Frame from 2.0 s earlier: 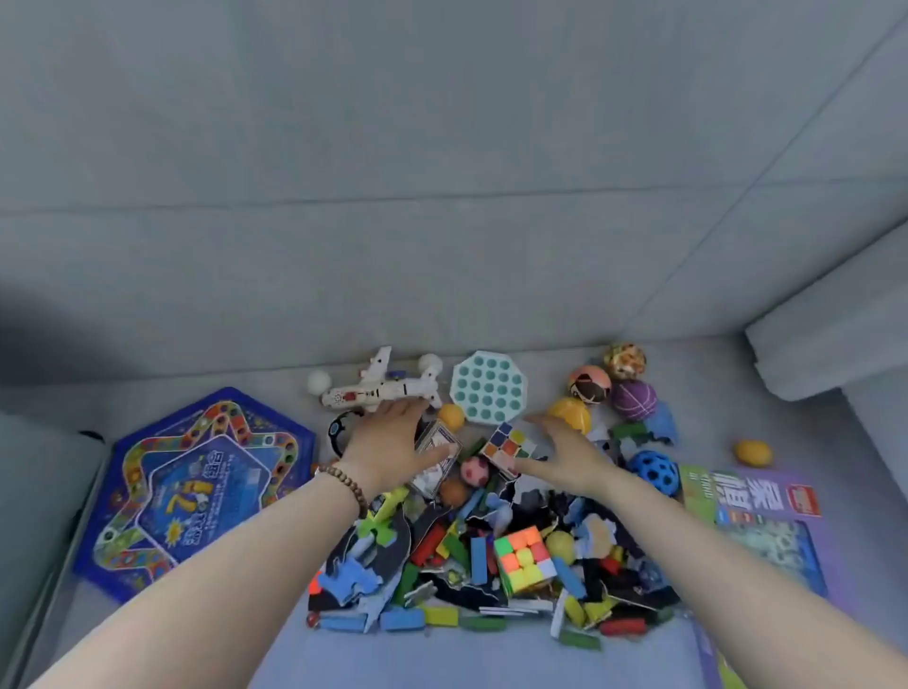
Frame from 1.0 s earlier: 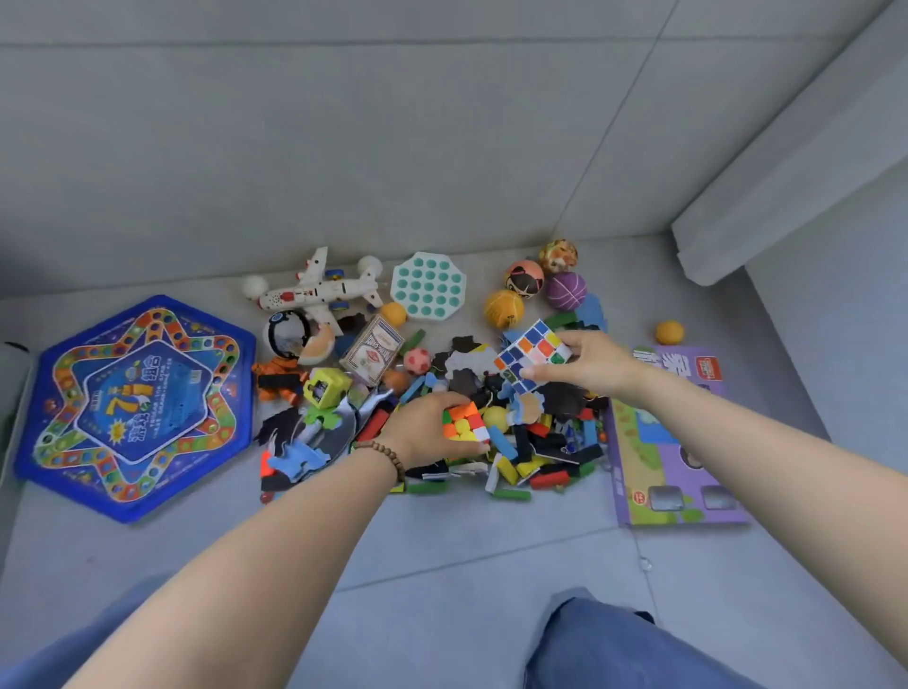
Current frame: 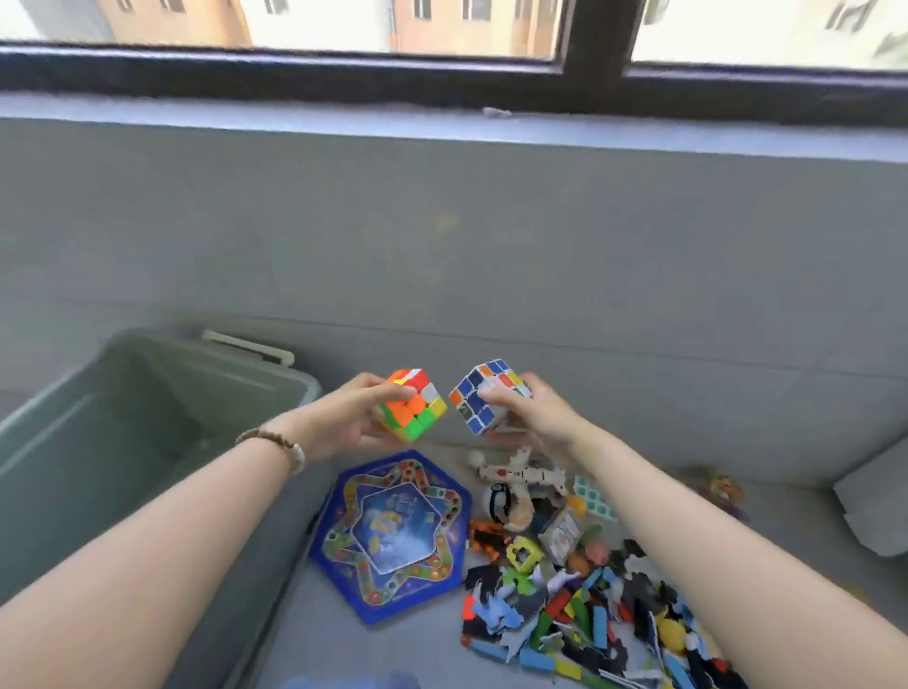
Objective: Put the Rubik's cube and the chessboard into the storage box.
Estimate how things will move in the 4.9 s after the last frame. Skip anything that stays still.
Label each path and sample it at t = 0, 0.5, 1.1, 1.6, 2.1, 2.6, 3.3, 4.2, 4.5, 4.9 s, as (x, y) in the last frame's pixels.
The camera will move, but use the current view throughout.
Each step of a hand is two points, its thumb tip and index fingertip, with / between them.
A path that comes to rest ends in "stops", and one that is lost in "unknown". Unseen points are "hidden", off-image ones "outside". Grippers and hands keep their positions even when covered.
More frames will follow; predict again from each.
neon stickerless Rubik's cube: (411, 403) (65, 552) (127, 612) stops
white-edged Rubik's cube: (490, 395) (166, 486) (253, 517) (253, 517) (253, 517) (253, 517) (253, 517) (253, 517) (253, 517) hidden
blue hexagonal chessboard box: (393, 531) (393, 531) (393, 531) (393, 531) (393, 531) (398, 527) (423, 504) (145, 462) (134, 487) (187, 516)
left hand: (424, 402)/(403, 394) (69, 533)/(82, 538) (102, 568)/(107, 582) (308, 413)/(289, 395) (414, 461)/(380, 442) (374, 518)/(341, 500) (391, 479)/(357, 485) (67, 493)/(86, 510) (76, 518)/(59, 534) (134, 540)/(111, 556)
right hand: (472, 394)/(491, 386) (123, 500)/(168, 474) (210, 491)/(209, 458) (531, 441)/(540, 390) (510, 500)/(526, 469) (419, 500)/(441, 500) (455, 459)/(462, 460) (241, 406)/(246, 417) (223, 444)/(248, 433) (232, 487)/(247, 449)

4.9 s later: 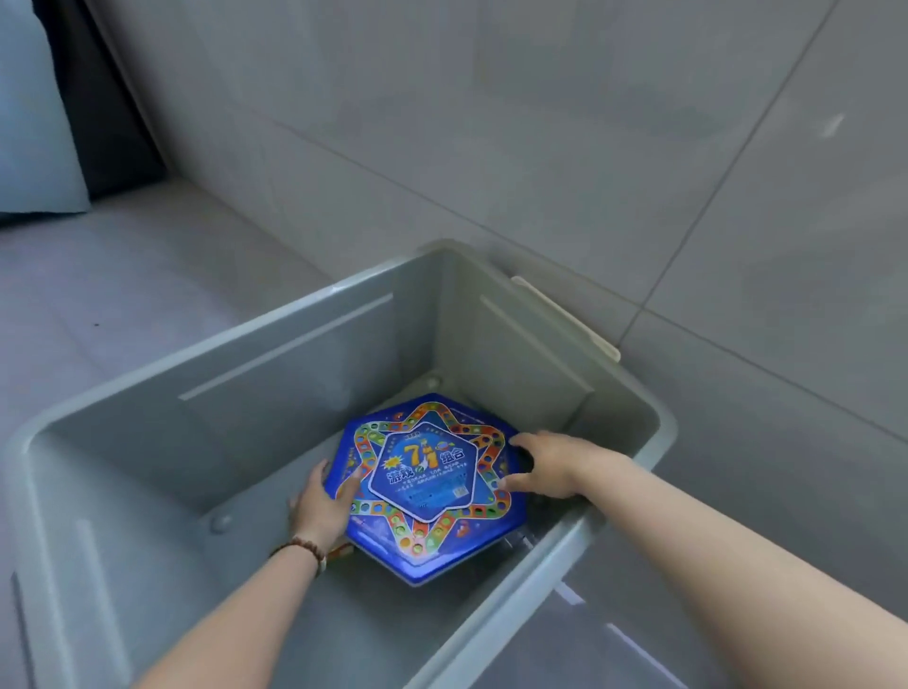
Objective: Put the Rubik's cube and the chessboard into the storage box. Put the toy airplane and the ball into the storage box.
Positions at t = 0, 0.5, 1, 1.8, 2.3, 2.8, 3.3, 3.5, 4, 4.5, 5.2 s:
white Poke Ball toy: outside outside outside outside (827, 665) (690, 409) (365, 460) (390, 464) (422, 387) stops
playing card box: outside outside outside outside outside outside (461, 436) (466, 443) stops
left hand: (363, 467)/(332, 465) (558, 379)/(504, 358) outside/(899, 571) outside/(812, 671) outside/(864, 664) (786, 412)/(747, 413) (362, 449)/(354, 464) (376, 458)/(352, 464) (527, 427)/(479, 393) outside/(844, 503) (854, 653)/(766, 608)
right hand: (494, 481)/(508, 433) (775, 494)/(767, 422) outside outside outside outside (479, 452)/(488, 441) (510, 463)/(514, 424) (751, 484)/(754, 425) outside outside

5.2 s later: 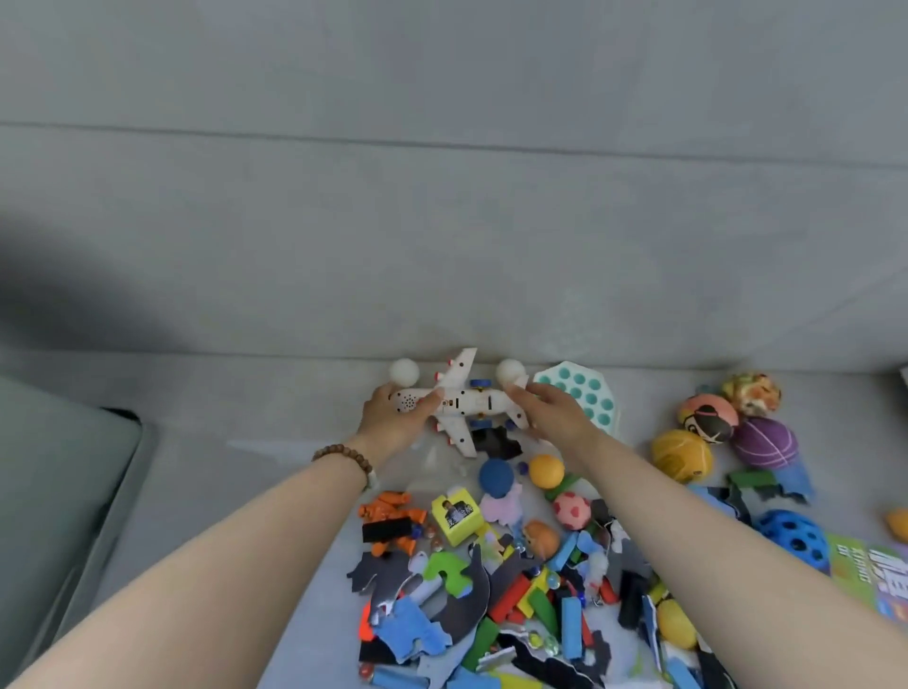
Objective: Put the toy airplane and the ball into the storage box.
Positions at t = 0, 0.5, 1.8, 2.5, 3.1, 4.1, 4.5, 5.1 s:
white toy airplane: (458, 402) (450, 398) (374, 442) outside outside hidden hidden hidden
small blue ball: (495, 476) (495, 476) (510, 447) outside hidden outside stops
orange ping-pong ball: (546, 470) (546, 470) (541, 458) outside outside stops
yellow cube toy: (457, 514) (457, 514) (457, 514) (457, 514) (457, 514) (457, 514) (457, 514) (502, 420)
left hand: (447, 385)/(404, 386) (456, 368)/(449, 374) (389, 413)/(391, 422) unknown
right hand: (504, 382)/(519, 384) (511, 397)/(500, 417) (500, 456)/(508, 431) unknown

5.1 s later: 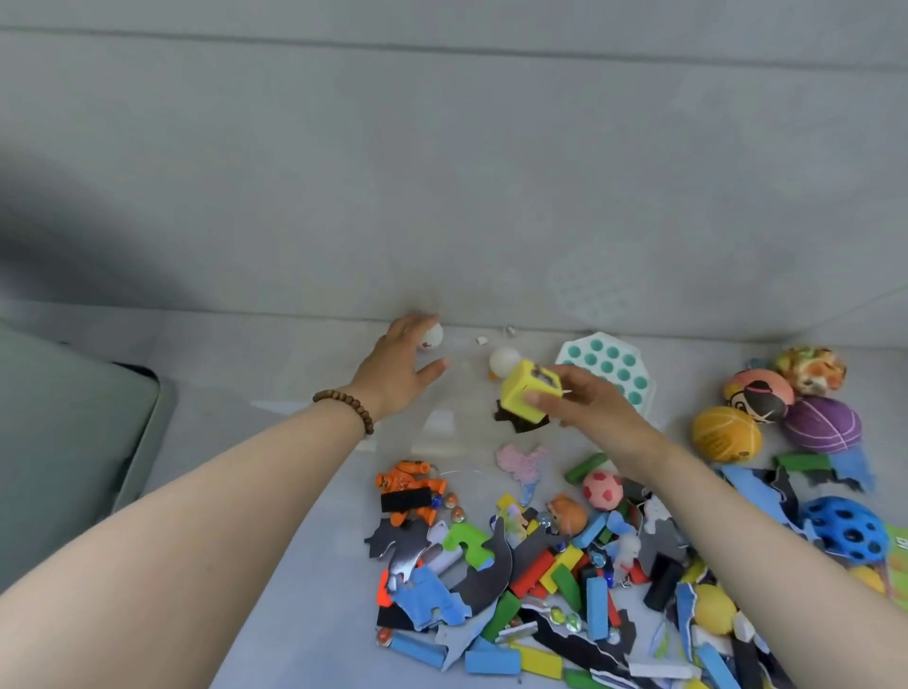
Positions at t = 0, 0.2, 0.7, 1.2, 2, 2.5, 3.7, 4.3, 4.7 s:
white ping-pong ball: (430, 335) (460, 354) hidden hidden outside outside stops
white ping-pong ball: (505, 362) (505, 362) (520, 365) (498, 314) outside outside stops
yellow cube toy: (531, 391) (584, 361) (588, 373) (599, 360) outside outside stops
yellow mini basketball: (726, 433) (726, 433) (726, 433) (726, 433) (726, 433) (726, 433) (726, 433) (740, 431) (740, 341)
purple mini basketball: (821, 425) (821, 425) (821, 425) (821, 425) (821, 425) (821, 425) (821, 425) (818, 421) (907, 389)
left hand: (446, 357)/(433, 315) (488, 371)/(479, 331) (522, 375)/(517, 344) (513, 321)/(485, 302) outside outside (796, 489)/(721, 385) (759, 462)/(726, 398) (765, 372)/(700, 303)
right hand: (525, 397)/(527, 381) (578, 361)/(577, 354) (586, 373)/(586, 364) (597, 355)/(595, 350) unknown

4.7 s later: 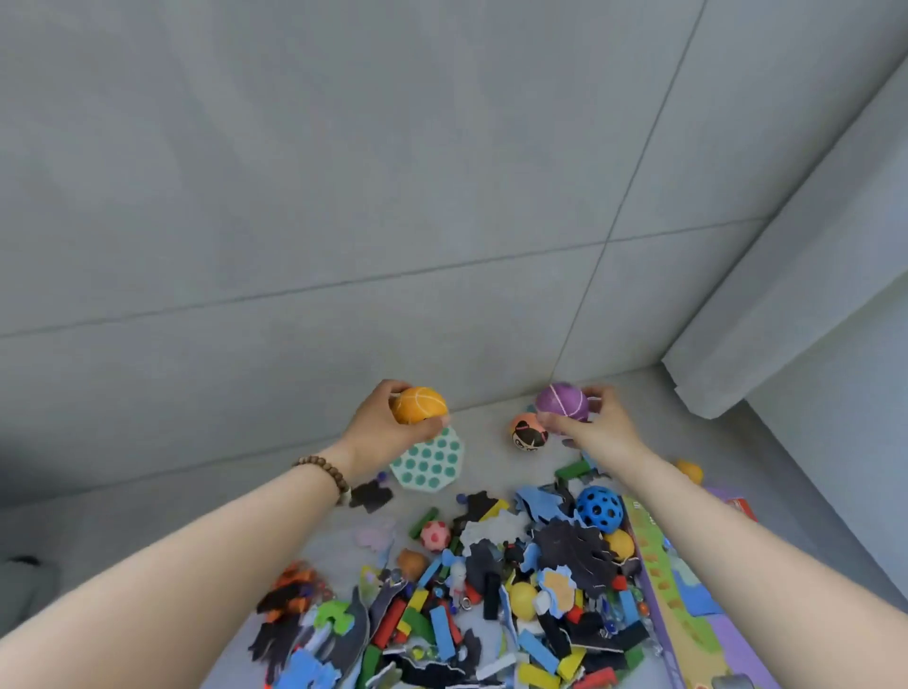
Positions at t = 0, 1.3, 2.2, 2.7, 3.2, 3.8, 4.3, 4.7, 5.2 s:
yellow mini basketball: (420, 406) outside hidden hidden hidden outside stops
purple mini basketball: (562, 403) outside stops
pink and black ball: (529, 430) (529, 430) (529, 430) (530, 431) (487, 437) outside outside outside outside
blue ball with holes: (599, 509) (599, 509) (599, 509) (590, 497) (588, 463) (138, 453) outside outside outside
left hand: (446, 419)/(416, 388) outside (503, 492)/(473, 441) (546, 456)/(535, 410) (510, 457)/(491, 418) outside outside outside (283, 450)/(258, 417)
right hand: (538, 419)/(575, 389) outside (627, 519)/(646, 490) (573, 501)/(588, 473) (573, 456)/(590, 439) outside outside outside (503, 467)/(531, 408)

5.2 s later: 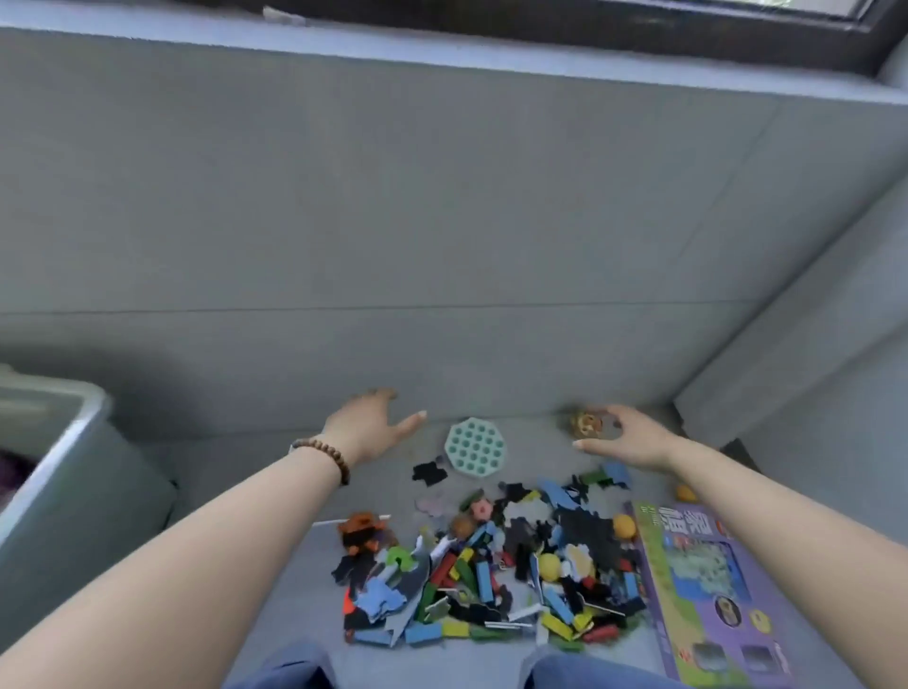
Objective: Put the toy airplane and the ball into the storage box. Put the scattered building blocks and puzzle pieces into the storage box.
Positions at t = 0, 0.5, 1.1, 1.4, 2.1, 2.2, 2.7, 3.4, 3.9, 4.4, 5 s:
orange patterned ball: (587, 423) (587, 423) (587, 423) (590, 424) (547, 396) (509, 386) (44, 432) outside outside outside hidden
orange ping-pong ball: (623, 527) (622, 522) (662, 502) (680, 493) (621, 457) (601, 440) (310, 422) outside outside outside hidden
orange ping-pong ball: (685, 493) (685, 493) (670, 474) (682, 485) (627, 445) (603, 426) (322, 374) outside outside hidden hidden
left hand: (425, 409)/(396, 388) (567, 489)/(546, 469) (590, 452)/(571, 426) (610, 436)/(604, 403) (580, 384)/(562, 384) (544, 366)/(528, 374) (29, 414)/(1, 452) outside (222, 455)/(195, 431) (356, 581)/(322, 570) (399, 564)/(368, 573)
right hand: (569, 442)/(584, 409) (620, 520)/(623, 510) (648, 470)/(660, 457) (675, 488)/(676, 467) (625, 430)/(629, 423) (603, 411)/(604, 405) (228, 391)/(248, 393) outside (354, 476)/(385, 434) (443, 568)/(474, 540) (441, 572)/(473, 552)

